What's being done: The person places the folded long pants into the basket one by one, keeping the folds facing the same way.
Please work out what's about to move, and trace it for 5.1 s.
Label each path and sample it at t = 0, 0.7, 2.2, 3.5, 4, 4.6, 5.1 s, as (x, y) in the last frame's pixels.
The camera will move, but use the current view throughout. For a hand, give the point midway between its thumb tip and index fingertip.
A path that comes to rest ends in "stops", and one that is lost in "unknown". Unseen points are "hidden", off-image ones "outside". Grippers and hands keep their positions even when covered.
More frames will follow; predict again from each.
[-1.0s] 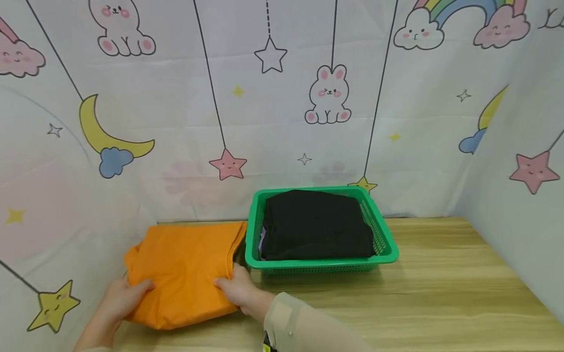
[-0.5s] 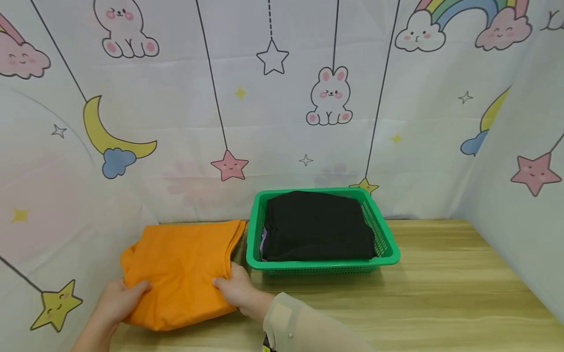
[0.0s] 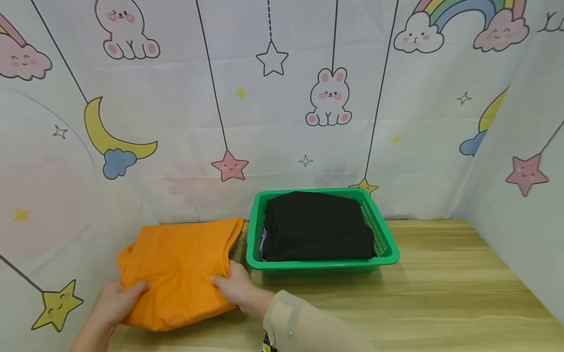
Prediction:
folded orange pants: (181, 272) (178, 271) (175, 266) (177, 263) (178, 260) (179, 257) (181, 255)
left hand: (144, 283) (140, 281) (138, 278) (140, 275) (141, 272) (142, 270) (144, 268)
right hand: (209, 272) (208, 270) (209, 264) (213, 262) (215, 260) (217, 256) (219, 254)

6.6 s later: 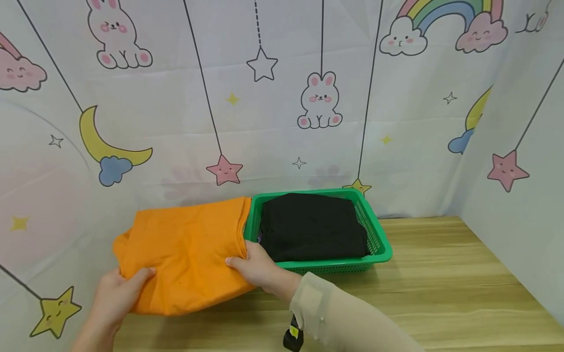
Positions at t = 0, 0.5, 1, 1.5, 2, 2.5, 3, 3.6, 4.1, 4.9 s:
folded orange pants: (184, 254) (186, 252) (190, 250) (195, 248) (198, 246) (201, 244) (205, 242) (212, 239) (218, 238) (227, 235)
left hand: (148, 268) (151, 265) (155, 262) (160, 259) (165, 257) (168, 254) (173, 250) (180, 245) (186, 243) (195, 240)
right hand: (223, 253) (225, 249) (229, 248) (233, 246) (236, 245) (240, 244) (243, 241) (250, 238) (254, 237) (261, 236)

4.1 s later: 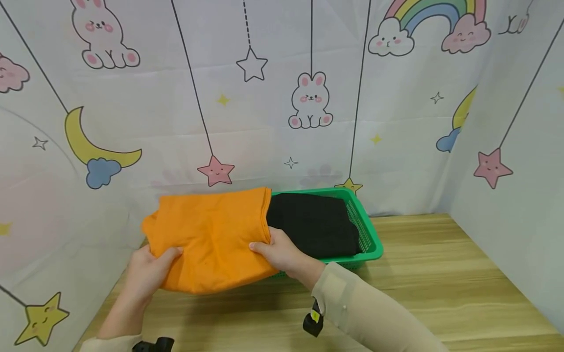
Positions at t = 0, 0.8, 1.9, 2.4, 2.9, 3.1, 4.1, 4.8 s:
folded orange pants: (210, 240) (218, 236) (231, 234) (236, 233) (240, 232) (241, 232) (247, 228) (254, 226)
left hand: (177, 245) (186, 242) (198, 239) (202, 238) (206, 237) (207, 237) (214, 233) (221, 230)
right hand: (246, 238) (253, 236) (264, 233) (268, 233) (271, 232) (272, 233) (278, 229) (284, 226)

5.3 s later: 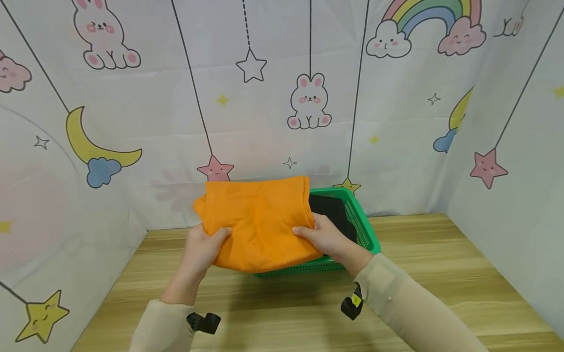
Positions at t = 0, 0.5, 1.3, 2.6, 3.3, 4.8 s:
folded orange pants: (259, 223) (263, 222) (270, 221) (281, 219) (288, 219) (298, 217)
left hand: (226, 227) (231, 225) (239, 222) (250, 221) (257, 220) (266, 217)
right hand: (288, 224) (292, 223) (299, 222) (308, 221) (315, 219) (324, 215)

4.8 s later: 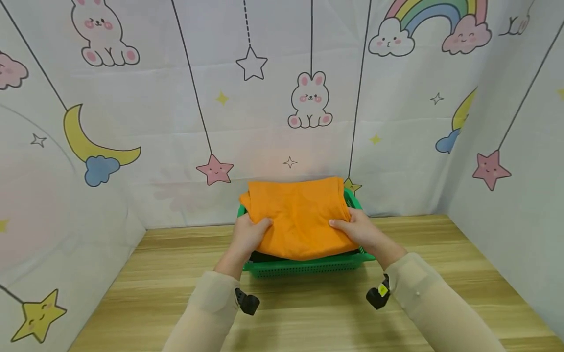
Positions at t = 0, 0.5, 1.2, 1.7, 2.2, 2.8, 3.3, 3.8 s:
left hand: (265, 217) (264, 221) (262, 225) (260, 227) (259, 231) (260, 235) (259, 235) (252, 233)

